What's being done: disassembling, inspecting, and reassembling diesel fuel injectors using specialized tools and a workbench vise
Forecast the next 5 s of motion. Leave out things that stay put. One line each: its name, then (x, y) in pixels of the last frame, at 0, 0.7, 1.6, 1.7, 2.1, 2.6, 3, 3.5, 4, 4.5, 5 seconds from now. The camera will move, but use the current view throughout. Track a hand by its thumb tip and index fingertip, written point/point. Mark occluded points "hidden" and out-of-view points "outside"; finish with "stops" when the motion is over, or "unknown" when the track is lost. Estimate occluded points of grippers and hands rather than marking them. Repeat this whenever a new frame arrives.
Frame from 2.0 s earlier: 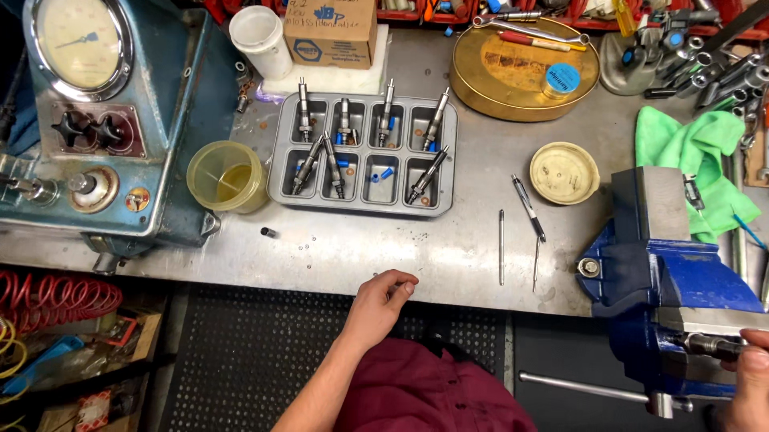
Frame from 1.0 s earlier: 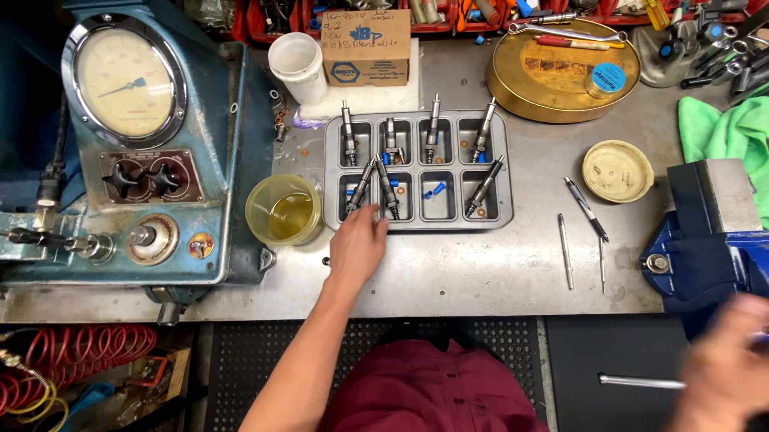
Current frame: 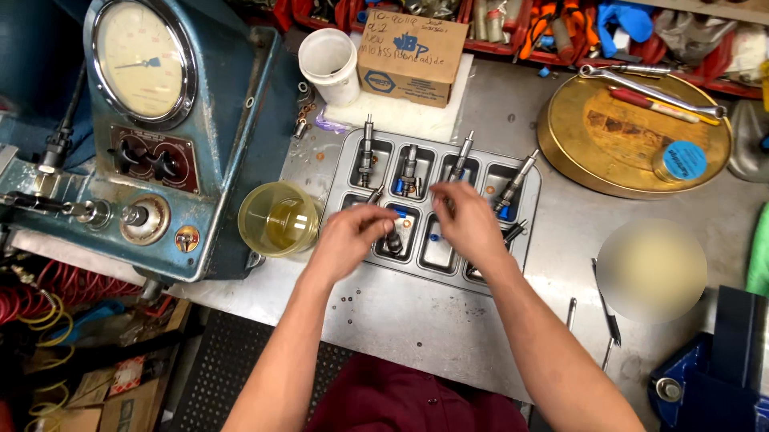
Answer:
steel diesel fuel injector: (410, 166) (414, 133) (419, 158) (427, 158) (478, 149) (495, 164) (488, 168) (465, 164) (422, 161) stops
left hand: (391, 224)/(399, 216) (405, 254)/(412, 246) (410, 185)/(402, 174) (415, 178)/(407, 148) (487, 166)/(485, 135) (507, 184)/(509, 152) (501, 186)/(503, 156) (477, 176)/(477, 150) (432, 161)/(425, 140) (429, 160)/(426, 139) (426, 164)/(419, 147)
right hand: (433, 204)/(430, 192) (416, 126)/(419, 110) (426, 162)/(437, 133) (432, 164)/(446, 134) (514, 159)/(510, 134) (533, 192)/(521, 173) (524, 199)/(510, 179) (545, 203)/(538, 178) (498, 318)/(496, 298) (492, 344)/(485, 322) (493, 353)/(487, 332)

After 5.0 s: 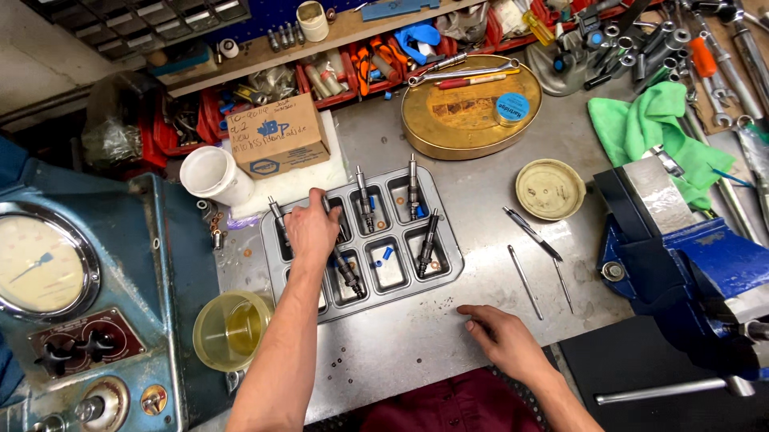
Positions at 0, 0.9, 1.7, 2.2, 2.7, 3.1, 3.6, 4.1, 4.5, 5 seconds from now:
left hand: (335, 209)/(322, 198) (519, 335)/(517, 330) outside outside outside outside outside outside (753, 391)/(694, 363) outside
right hand: (469, 325)/(457, 311) (662, 400)/(648, 377) outside outside outside outside outside outside outside outside

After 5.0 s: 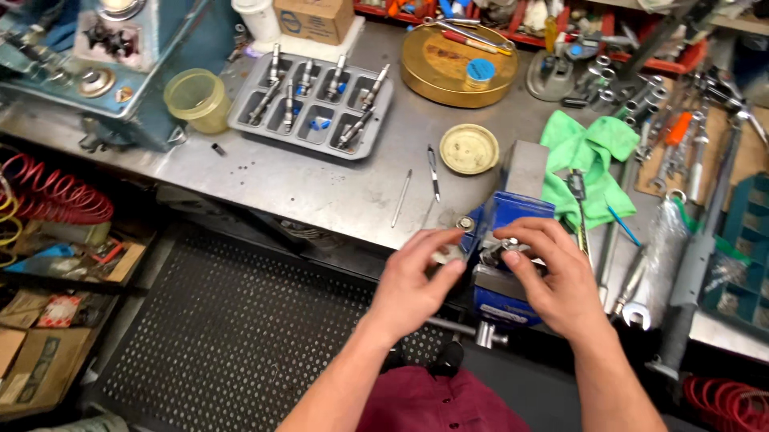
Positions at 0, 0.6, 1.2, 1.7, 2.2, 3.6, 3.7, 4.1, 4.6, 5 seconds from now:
left hand: (460, 261)/(459, 231) (519, 251)/(514, 233) (456, 269)/(456, 255) (469, 232)/(483, 215) (472, 140)/(521, 145) (460, 180)/(485, 198) (448, 191)/(467, 210) (463, 169)/(490, 188) (454, 219)/(469, 231) (500, 259)/(502, 237)
right hand: (509, 249)/(500, 234) (546, 275)/(541, 258) (582, 263)/(571, 252) (532, 259)/(531, 227) (528, 257)/(522, 238) (572, 249)/(566, 236) (602, 251)/(595, 237) (594, 249)/(588, 236) (537, 249)/(530, 232) (516, 257)/(509, 239)

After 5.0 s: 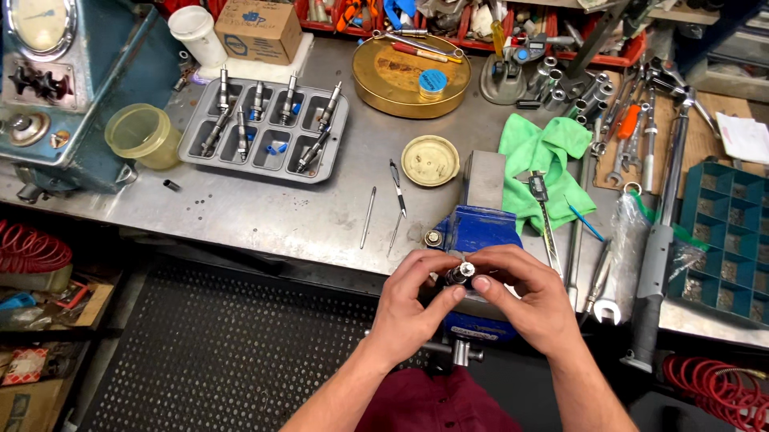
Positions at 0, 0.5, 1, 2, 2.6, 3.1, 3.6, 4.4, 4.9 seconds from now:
steel diesel fuel injector: (459, 275) (464, 271) (458, 272) (458, 272) (458, 272) (461, 270) (468, 275) (586, 295) hidden
long torque wrench with grey handle: (662, 224) (662, 224) (662, 224) (662, 224) (662, 224) (662, 224) (662, 224) (678, 226) (701, 317)
left hand: (459, 287)/(459, 263) (465, 280)/(462, 262) (445, 227)/(485, 221) (462, 279)/(451, 248) (436, 307)/(435, 286) (464, 275)/(461, 260) (471, 283)/(470, 262) (695, 317)/(696, 303) outside
right hand: (476, 281)/(468, 263) (482, 291)/(473, 267) (491, 313)/(479, 288) (518, 218)/(518, 204) (510, 211)/(517, 206) (457, 283)/(448, 258) (548, 265)/(549, 235) (634, 338)/(650, 338) outside

